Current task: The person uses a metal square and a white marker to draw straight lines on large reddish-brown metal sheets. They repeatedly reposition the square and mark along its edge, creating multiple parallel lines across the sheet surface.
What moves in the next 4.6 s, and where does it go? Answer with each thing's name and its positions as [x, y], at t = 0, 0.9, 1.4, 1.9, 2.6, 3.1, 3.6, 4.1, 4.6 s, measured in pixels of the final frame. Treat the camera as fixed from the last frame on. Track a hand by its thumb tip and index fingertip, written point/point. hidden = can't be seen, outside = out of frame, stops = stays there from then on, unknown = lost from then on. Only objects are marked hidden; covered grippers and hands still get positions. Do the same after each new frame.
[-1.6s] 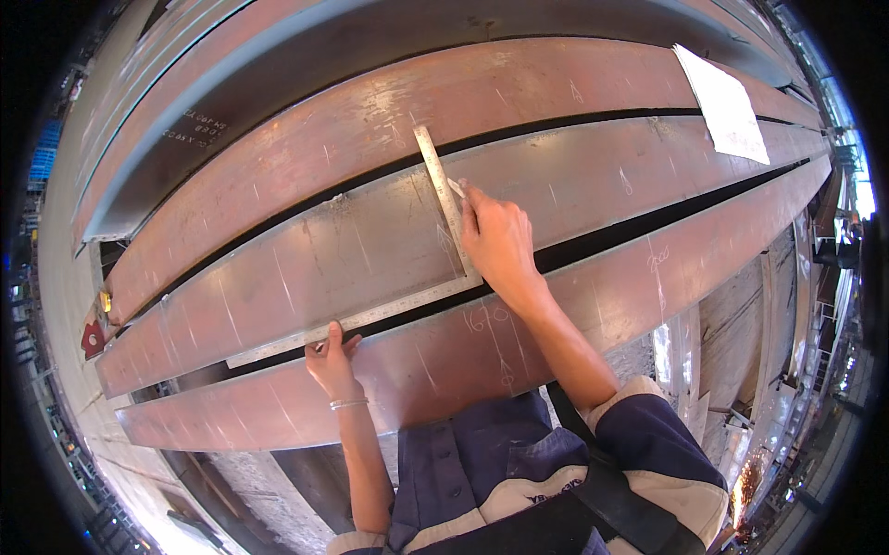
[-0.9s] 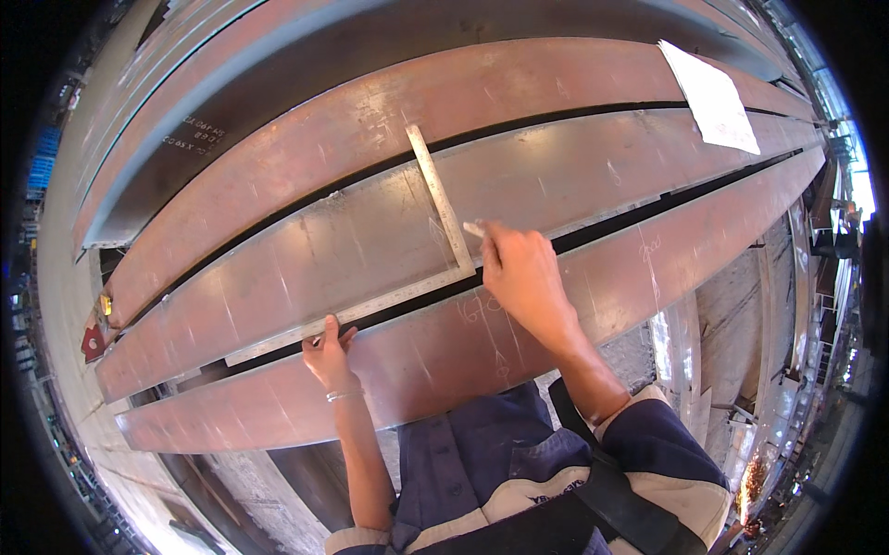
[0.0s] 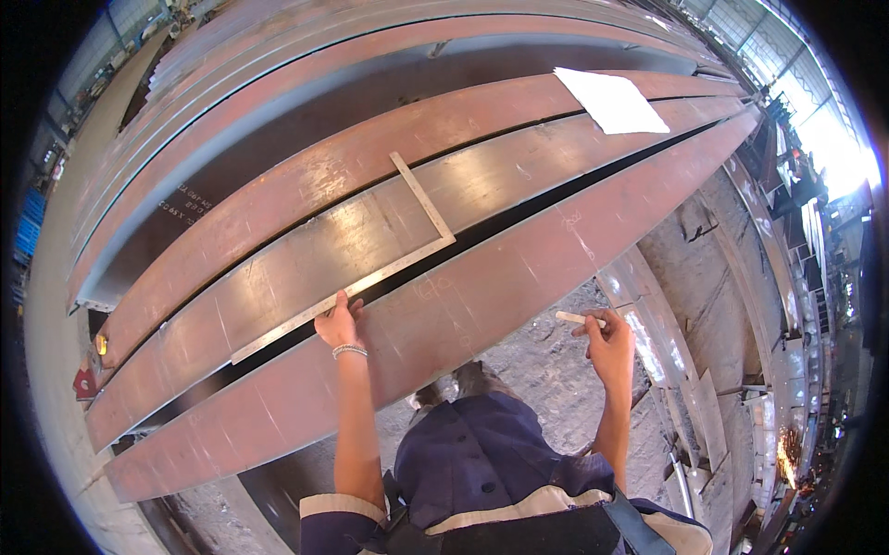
L-shaped metal square: [422, 251] [405, 270] [428, 277] [443, 281] [451, 279] stops
white chalk marker stick: [578, 319] [609, 229] [542, 215] [523, 218] [512, 220] [505, 216] [498, 211] [485, 195] [447, 176]
left hand: [341, 291]/[335, 293] [331, 303]/[327, 310] [346, 307]/[331, 322] [355, 307]/[333, 335] [359, 306]/[345, 331] stops
right hand: [591, 317]/[586, 316] [619, 224]/[613, 228] [555, 214]/[547, 212] [534, 217]/[526, 211] [523, 220]/[517, 215] [516, 214]/[511, 212] [509, 210]/[503, 208] [497, 199]/[491, 191] [457, 183]/[452, 172]

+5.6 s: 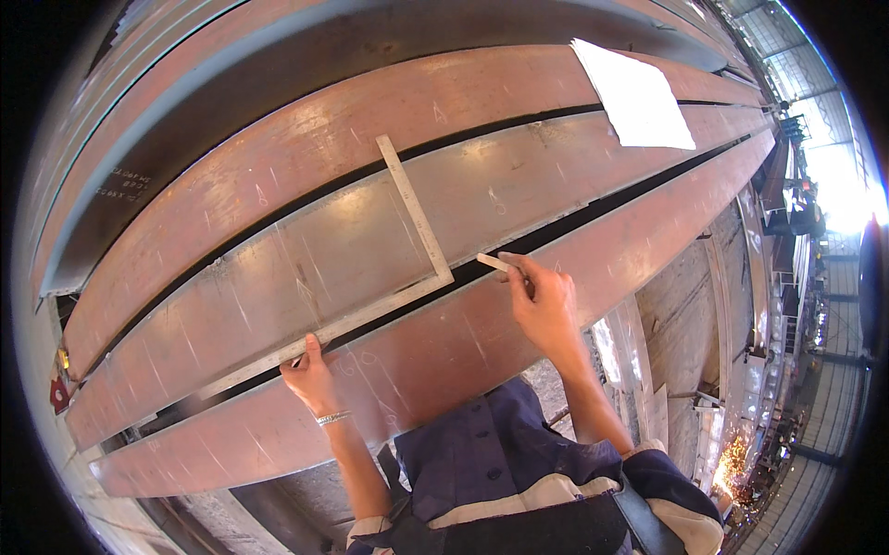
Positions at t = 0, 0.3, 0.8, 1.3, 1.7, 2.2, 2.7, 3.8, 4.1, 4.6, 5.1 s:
L-shaped metal square: [415, 290] [430, 282] [451, 269] [449, 272] [450, 271] [453, 273] [453, 272] stops
white chalk marker stick: [497, 264] [528, 256] [565, 236] [563, 228] [553, 222] [545, 216] [477, 149] [551, 223] [559, 231] [555, 228] [554, 223]
left hand: [308, 334]/[297, 344] [319, 322]/[308, 337] [354, 309]/[338, 329] [352, 307]/[335, 329] [350, 309]/[335, 329] [353, 310]/[339, 329] [355, 309]/[341, 329] stops
right hand: [515, 271]/[508, 255] [545, 260]/[536, 247] [582, 240]/[572, 228] [581, 231]/[570, 220] [571, 225]/[560, 215] [563, 221]/[552, 210] [487, 164]/[482, 145] [567, 231]/[559, 220] [574, 236]/[566, 228] [572, 231]/[563, 222] [571, 229]/[561, 221]

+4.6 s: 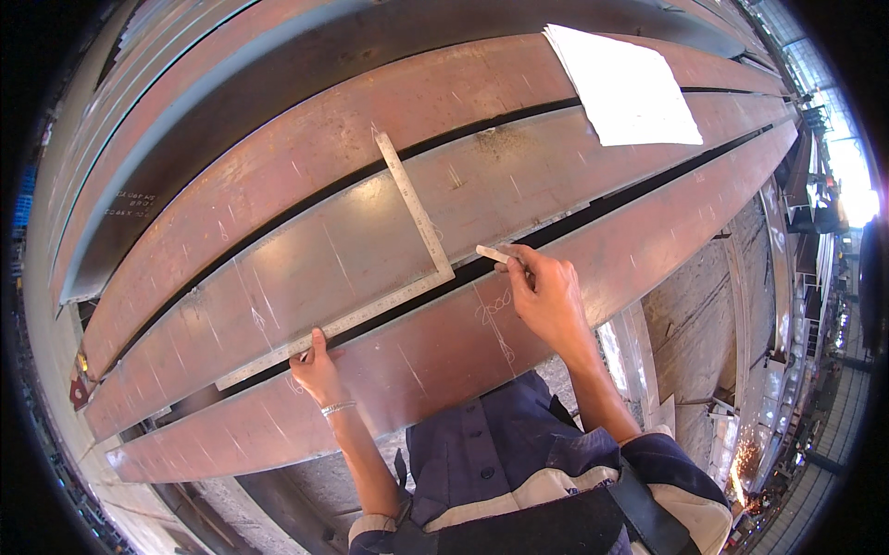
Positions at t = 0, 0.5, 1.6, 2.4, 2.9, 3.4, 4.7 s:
white chalk marker stick: [497, 255] [491, 252] [487, 247] [406, 166] [416, 178] [420, 197] [588, 234]
left hand: [316, 327]/[309, 342] [317, 327]/[310, 341] [317, 327]/[310, 342] [318, 326]/[310, 339] [317, 325]/[311, 337] [317, 324]/[312, 338] [298, 377]/[303, 376]
right hand: [516, 260]/[510, 247] [511, 259]/[502, 248] [503, 254]/[496, 238] [415, 179]/[411, 161] [427, 196]/[426, 176] [431, 217]/[429, 202] [596, 252]/[596, 248]

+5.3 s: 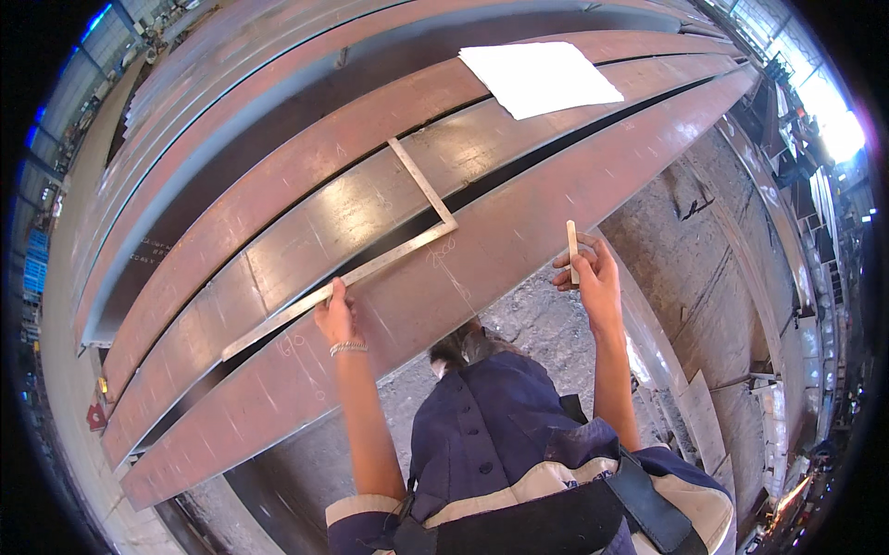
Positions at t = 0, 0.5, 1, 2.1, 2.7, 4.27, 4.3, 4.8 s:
L-shaped metal square: [422, 240] [431, 219] [428, 226] [429, 232] [433, 233] [437, 237] [437, 236] [437, 247]
white chalk marker stick: [572, 247] [547, 225] [470, 199] [463, 203] [467, 205] [471, 203] [472, 201] [434, 153]
left hand: [339, 277]/[337, 285] [350, 256]/[353, 269] [344, 272]/[346, 283] [350, 278]/[339, 292] [352, 276]/[343, 299] [351, 280]/[337, 310] stops
right hand: [577, 255]/[571, 238] [550, 234]/[548, 234] [466, 201]/[476, 206] [457, 205]/[464, 209] [459, 205]/[472, 213] [464, 204]/[478, 209] [466, 204]/[479, 208] [440, 161]/[443, 154]

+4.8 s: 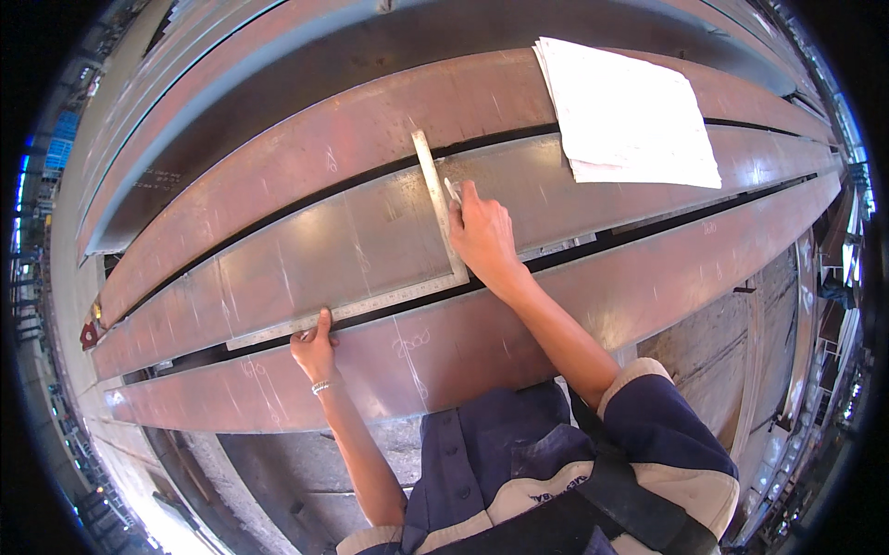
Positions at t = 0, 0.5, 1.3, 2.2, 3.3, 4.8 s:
L-shaped metal square: [432, 286] [434, 283] [439, 284] [454, 389] [462, 384] [475, 390]
white chalk marker stick: [453, 191] [441, 178] [502, 245] [515, 380] [511, 375] [521, 378]
left hand: [326, 308]/[310, 325] [330, 307]/[314, 323] [326, 322]/[326, 330] [364, 403]/[366, 404] [357, 399]/[357, 392] [366, 409]/[370, 398]
right hand: [456, 207]/[464, 196] [446, 195]/[453, 193] [515, 252]/[519, 251] [500, 383]/[514, 385] [499, 387]/[499, 386] [507, 387]/[504, 388]

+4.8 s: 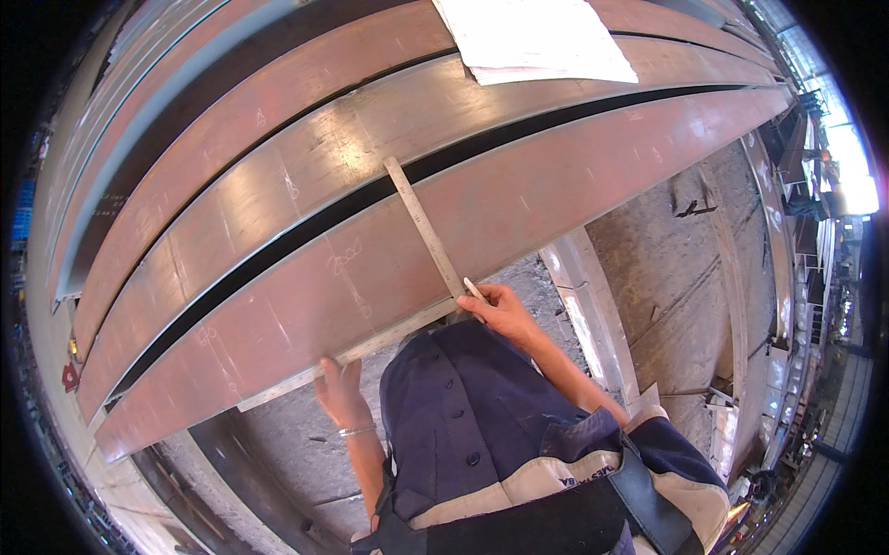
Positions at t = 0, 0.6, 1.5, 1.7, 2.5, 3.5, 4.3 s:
L-shaped metal square: [429, 315] [428, 315] [432, 313] [434, 314] [435, 313] [487, 279] [484, 280]
white chalk marker stick: [474, 290] [474, 291] [430, 214] [429, 209] [499, 234] [576, 204] [573, 198]
left hand: [321, 358]/[327, 352] [320, 357]/[330, 353] [325, 357]/[327, 355] [325, 357]/[327, 354] [324, 357]/[330, 354] [383, 322]/[377, 321] [387, 323]/[376, 321]
right hand: [459, 299]/[460, 307] [461, 299]/[462, 308] [435, 230]/[440, 219] [434, 224]/[436, 215] [500, 231]/[500, 226] [579, 200]/[573, 196] [575, 194]/[572, 190]

